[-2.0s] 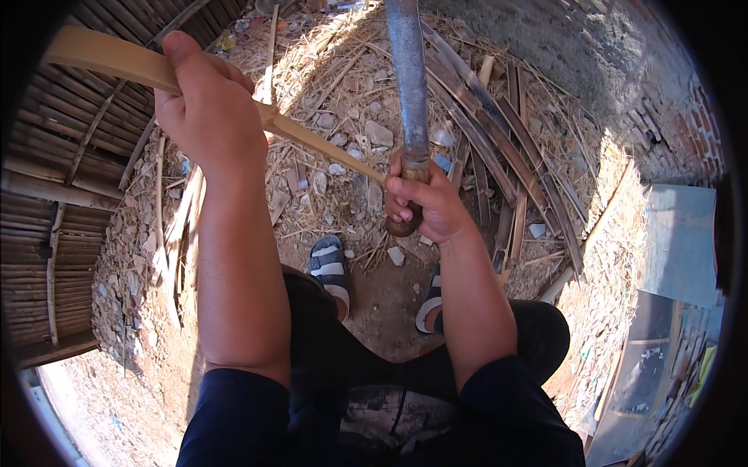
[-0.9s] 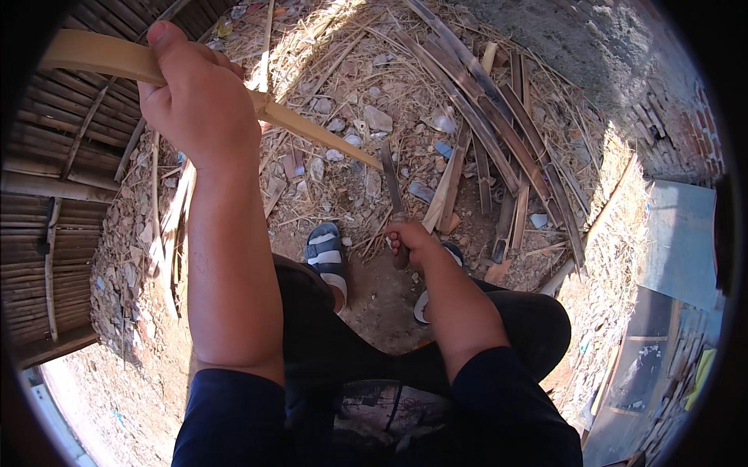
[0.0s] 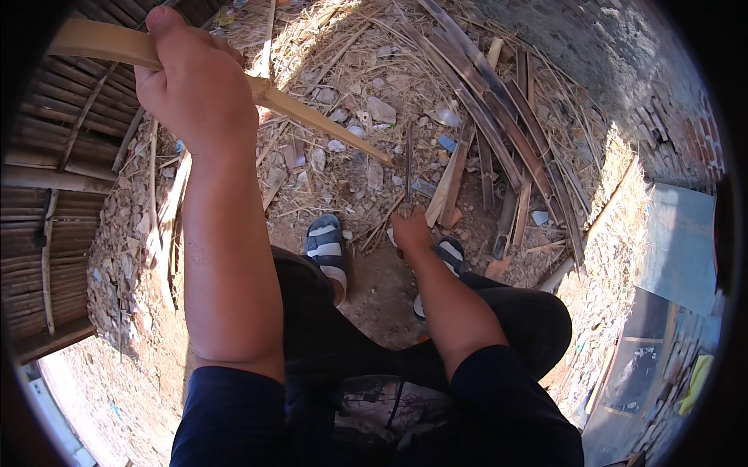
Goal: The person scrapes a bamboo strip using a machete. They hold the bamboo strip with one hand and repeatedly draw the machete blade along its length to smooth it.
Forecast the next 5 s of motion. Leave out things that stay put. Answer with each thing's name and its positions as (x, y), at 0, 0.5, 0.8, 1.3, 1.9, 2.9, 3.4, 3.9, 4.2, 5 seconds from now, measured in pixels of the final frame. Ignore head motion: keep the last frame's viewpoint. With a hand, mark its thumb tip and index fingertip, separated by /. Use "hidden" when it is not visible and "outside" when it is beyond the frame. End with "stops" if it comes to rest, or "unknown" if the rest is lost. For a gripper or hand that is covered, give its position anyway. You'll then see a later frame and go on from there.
pale flat bamboo strip: (267, 95) (256, 96) (268, 89) (256, 74) (108, 298) outside (243, 395) (263, 343) (262, 391) (311, 396)
machete with wooden handle: (409, 181) (409, 203) (404, 146) (398, 66) (438, 45) (418, 154) (379, 182) (337, 162) (449, 107) (528, 124)
left hand: (160, 15)/(189, 51) (154, 20)/(184, 60) (125, 18)/(197, 35) (81, 54)/outside unknown
right hand: (396, 215)/(407, 211) (396, 235)/(406, 234) (388, 195)/(397, 189) (368, 146)/(379, 142) (435, 190)/(455, 160) (422, 317)/(441, 279) (391, 275)/(401, 257) (373, 257)/(394, 227) (406, 293)/(427, 252) (408, 280)/(432, 239)

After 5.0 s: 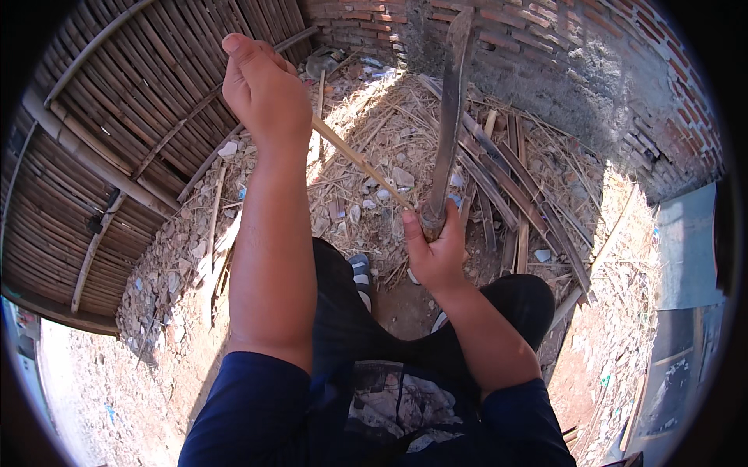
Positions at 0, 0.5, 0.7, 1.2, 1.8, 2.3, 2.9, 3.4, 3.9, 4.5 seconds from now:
pale flat bamboo strip: (348, 152) (347, 144) (352, 150) (346, 153) (343, 154) (394, 152) (408, 158) (393, 147) (380, 145) (384, 143)
machete with wooden handle: (448, 134) (389, 148) (436, 134) (393, 145) (381, 164) (509, 154) (399, 176) (451, 130) (409, 141) (406, 150)
left hand: (228, 36)/(272, 63) (235, 34)/(277, 63) (236, 31)/(275, 61) (222, 42)/(262, 69) (207, 55)/(254, 77) (242, 74)/(301, 95) (305, 47)/(348, 76) (283, 46)/(332, 73) (265, 54)/(314, 76) (272, 54)/(319, 76)
right hand: (399, 220)/(415, 207) (400, 228)/(411, 210) (406, 226)/(423, 208) (394, 223)/(406, 213) (397, 230)/(405, 224) (479, 187)/(484, 190) (418, 228)/(432, 217) (425, 221)/(439, 209) (413, 223)/(423, 207) (412, 226)/(422, 213)

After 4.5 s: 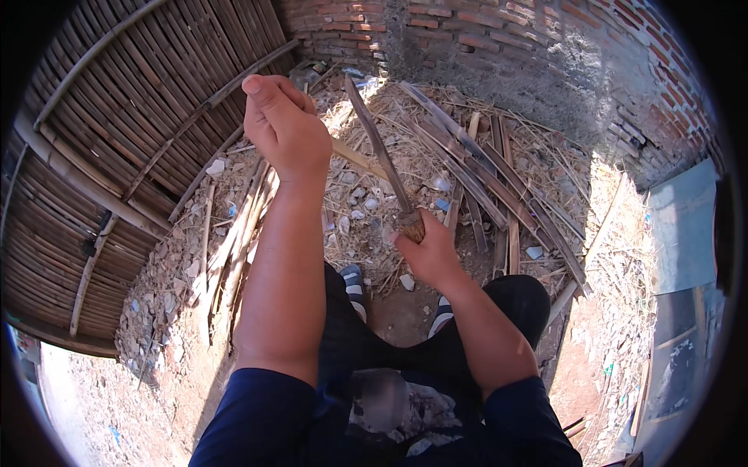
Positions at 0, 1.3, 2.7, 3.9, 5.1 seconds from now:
pale flat bamboo strip: (359, 159) (345, 159) (353, 156) (351, 157) (344, 162)
machete with wooden handle: (386, 161) (407, 167) (376, 178) (381, 161) (365, 180)
left hand: (244, 79)/(292, 96) (227, 92)/(280, 100) (242, 81)/(292, 94) (245, 86)/(295, 99) (230, 98)/(275, 109)
right hand: (397, 236)/(406, 222) (424, 222)/(418, 232) (391, 239)/(405, 225) (391, 235)/(402, 224) (388, 237)/(398, 225)

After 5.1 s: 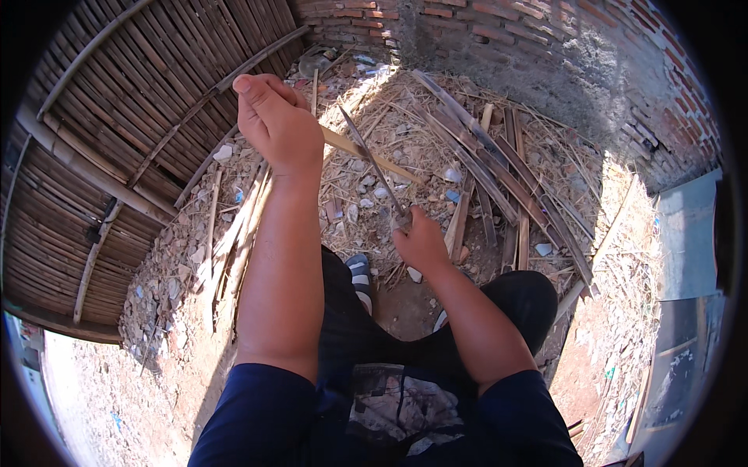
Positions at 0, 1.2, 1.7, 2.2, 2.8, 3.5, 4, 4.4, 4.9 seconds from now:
pale flat bamboo strip: (356, 149) (363, 151) (367, 150) (354, 161) (363, 161) (368, 161) (372, 162) (371, 161) (389, 149)
machete with wooden handle: (376, 169) (383, 170) (396, 168) (458, 129) (500, 140) (497, 143) (487, 138) (482, 138) (415, 163)
left hand: (236, 81)/(285, 92) (245, 81)/(291, 94) (247, 85)/(297, 92) (203, 125)/(249, 127) (211, 121)/(258, 123) unknown
right hand: (399, 228)/(409, 216) (412, 228)/(429, 214) (424, 215)/(438, 215) (478, 196)/(471, 200) (517, 181)/(471, 182) (509, 230)/(482, 231) (497, 249)/(477, 245) (497, 250)/(472, 246) (421, 218)/(427, 219)

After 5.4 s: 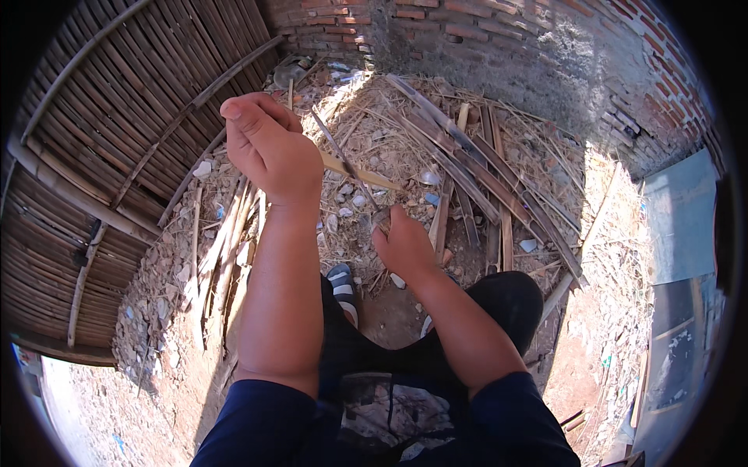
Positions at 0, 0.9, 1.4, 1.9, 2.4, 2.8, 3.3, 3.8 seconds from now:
pale flat bamboo strip: (348, 169) (341, 167) (339, 172) (345, 173) (337, 173) (338, 173) (320, 170) (255, 165)
machete with wooden handle: (353, 174) (369, 174) (351, 175) (386, 137) (365, 154) (412, 233) (387, 219) (417, 190)
left hand: (223, 105)/(278, 110) (224, 111)/(274, 114) (212, 119)/(266, 117) (213, 119)/(267, 114) (204, 130)/(254, 124) (204, 130)/(257, 126) (200, 118)/(229, 128) (60, 251)/(76, 248)
right hand: (377, 229)/(393, 221) (376, 226)/(385, 221) (378, 229)/(391, 216) (381, 221)/(399, 207) (371, 221)/(383, 212) (411, 265)/(418, 255) (414, 251)/(423, 239) (457, 238)/(459, 223)

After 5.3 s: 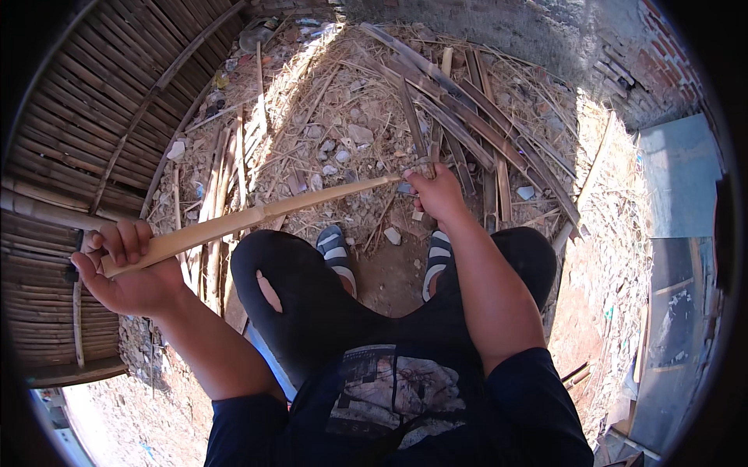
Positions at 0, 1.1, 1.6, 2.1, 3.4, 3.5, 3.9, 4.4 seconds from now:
pale flat bamboo strip: (264, 212) (256, 169) (266, 165) (285, 160) (287, 182) (285, 183) (243, 200) (233, 134)
machete with wooden handle: (416, 140) (348, 190) (326, 143) (339, 144) (366, 162) (380, 147) (347, 135) (358, 130)
left hand: (77, 258)/(98, 248) (91, 173)/(117, 171) (80, 169)/(110, 187) (89, 170)/(116, 192) (91, 202)/(120, 220) (75, 212)/(106, 224) unknown
right hand: (407, 172)/(417, 175) (359, 232)/(371, 219) (356, 205)/(364, 182) (376, 208)/(382, 184) (383, 207)/(393, 197) (385, 196)/(395, 188) (374, 207)/(366, 182) (379, 221)/(371, 189)

